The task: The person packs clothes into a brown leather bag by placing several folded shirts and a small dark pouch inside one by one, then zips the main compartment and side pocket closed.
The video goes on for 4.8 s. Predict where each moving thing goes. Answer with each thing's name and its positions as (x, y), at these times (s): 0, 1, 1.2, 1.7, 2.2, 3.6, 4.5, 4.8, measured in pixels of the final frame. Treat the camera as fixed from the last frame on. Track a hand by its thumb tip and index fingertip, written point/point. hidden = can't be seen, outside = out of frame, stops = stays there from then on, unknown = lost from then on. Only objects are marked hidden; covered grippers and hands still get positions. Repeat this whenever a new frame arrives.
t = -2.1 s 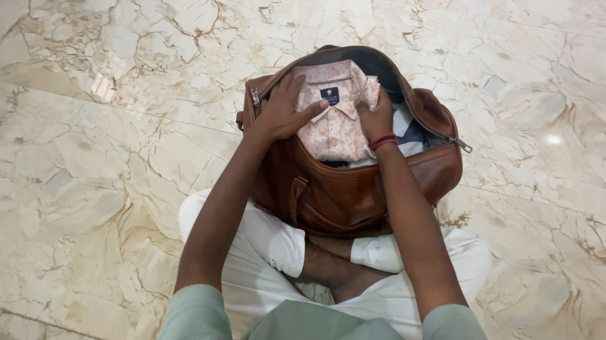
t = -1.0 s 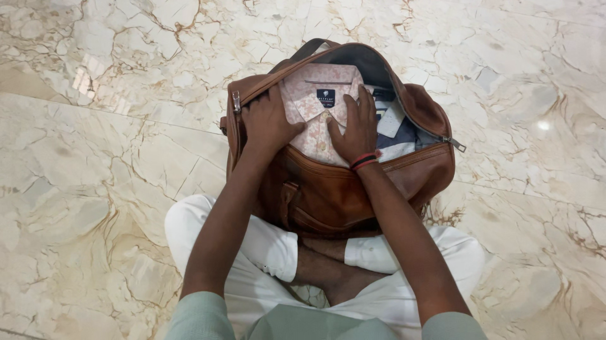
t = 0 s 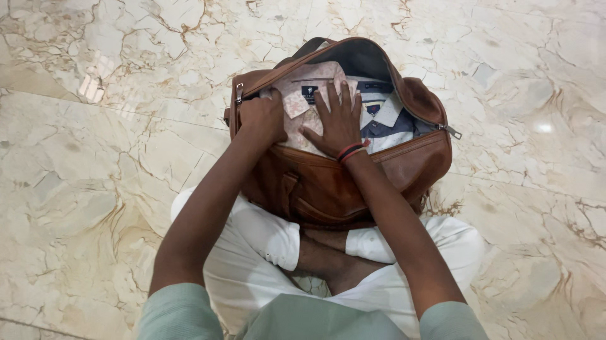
brown leather duffel bag: (339, 142) (332, 128) (333, 132) (337, 137) (339, 135) (327, 126) stops
folded pink floral shirt: (311, 107) (301, 108) (310, 107) (310, 107) (310, 107) (300, 115) (308, 115) (313, 114)
left hand: (281, 135)/(270, 91) (272, 119)/(270, 113) (271, 126)/(271, 123) (293, 149)/(284, 138) (299, 157)/(288, 149) (251, 128)/(225, 99) (242, 132)/(236, 103) (240, 131)/(235, 101)
right hand: (302, 130)/(317, 91) (306, 142)/(302, 108) (370, 147)/(368, 126) (381, 194)/(394, 165) (377, 188)/(396, 161) (285, 110)/(299, 71) (270, 118)/(280, 81) (265, 119)/(264, 85)

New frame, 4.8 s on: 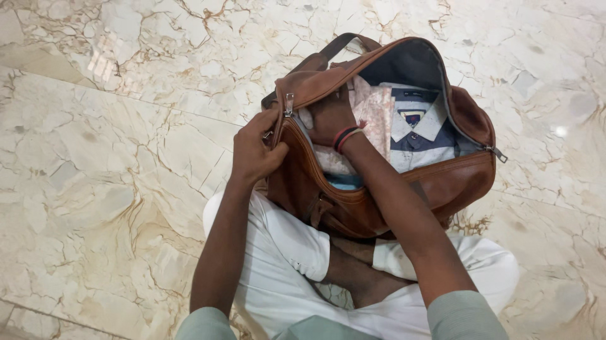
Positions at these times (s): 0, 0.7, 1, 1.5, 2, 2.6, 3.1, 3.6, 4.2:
brown leather duffel bag: (379, 142) (374, 141) (371, 145) (375, 140) (375, 142) (376, 143) (371, 146) (384, 156) (393, 161)
folded pink floral shirt: (354, 125) (354, 126) (353, 129) (349, 127) (350, 125) (342, 128) (365, 122) stops
left hand: (281, 143)/(279, 110) (281, 143)/(279, 109) (278, 144)/(278, 112) (278, 143)/(277, 110) (279, 141)/(276, 108) (279, 142)/(276, 109) (275, 140)/(275, 108) (312, 159)/(311, 119) (365, 186)/(346, 176)
right hand: (299, 124)/(302, 87) (295, 123)/(291, 99) (290, 122)/(292, 99) (288, 137)/(283, 109) (303, 126)/(299, 105) (341, 136)/(356, 101) (386, 147)/(408, 107) (452, 208)/(455, 168) (480, 162)/(477, 158)

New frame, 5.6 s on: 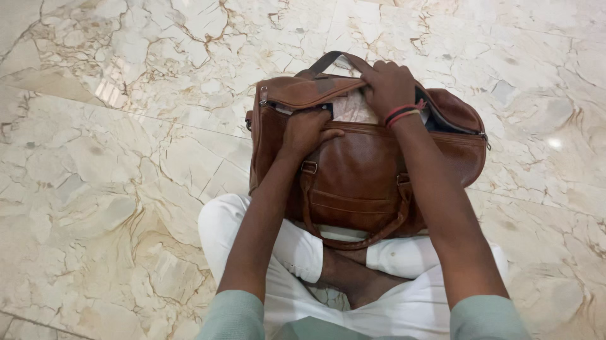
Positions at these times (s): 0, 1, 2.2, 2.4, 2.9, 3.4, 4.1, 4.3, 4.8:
brown leather duffel bag: (365, 151) (360, 148) (360, 146) (363, 146) (359, 143) (356, 141) (343, 152) (339, 153) (349, 131)
left hand: (343, 134)/(324, 123) (347, 136)/(327, 124) (340, 126)/(333, 120) (353, 124)/(353, 117) (405, 131)/(403, 102) (402, 145)/(401, 119) (399, 121)/(386, 103) (395, 125)/(388, 106) (395, 94)/(380, 71)
right hand: (364, 85)/(365, 82) (365, 136)/(362, 126) (416, 135)/(422, 116) (415, 119)/(417, 115) (436, 83)/(437, 79) (439, 59)/(437, 56) (406, 204)/(424, 191) (413, 200)/(432, 188) (427, 147)/(435, 136)

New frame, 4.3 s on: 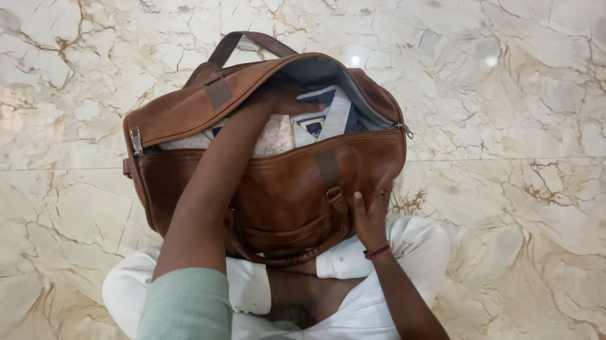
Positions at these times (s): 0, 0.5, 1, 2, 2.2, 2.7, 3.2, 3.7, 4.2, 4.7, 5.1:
brown leather duffel bag: (267, 159) (276, 127) (288, 108) (284, 106) (277, 119) (279, 111) (273, 88) (276, 86) (280, 88) (273, 95) (279, 96)
left hand: (323, 111)/(315, 87) (315, 75)/(295, 48) (252, 163)/(216, 129) (348, 184)/(339, 163) (315, 197)/(311, 157) (295, 176)/(289, 153) (302, 123)/(304, 111) (309, 110)/(307, 99) (282, 186)/(265, 169) (229, 145)/(234, 126) (233, 125)/(241, 116)
right hand: (357, 193)/(375, 173) (365, 126)/(372, 110) (310, 197)/(340, 159) (361, 146)/(364, 114) (359, 172)/(370, 142) (317, 169)/(340, 138) (324, 146)/(332, 141) (286, 162)/(292, 164) (294, 162)/(293, 163) (291, 174)/(289, 168) (254, 177)/(256, 169)

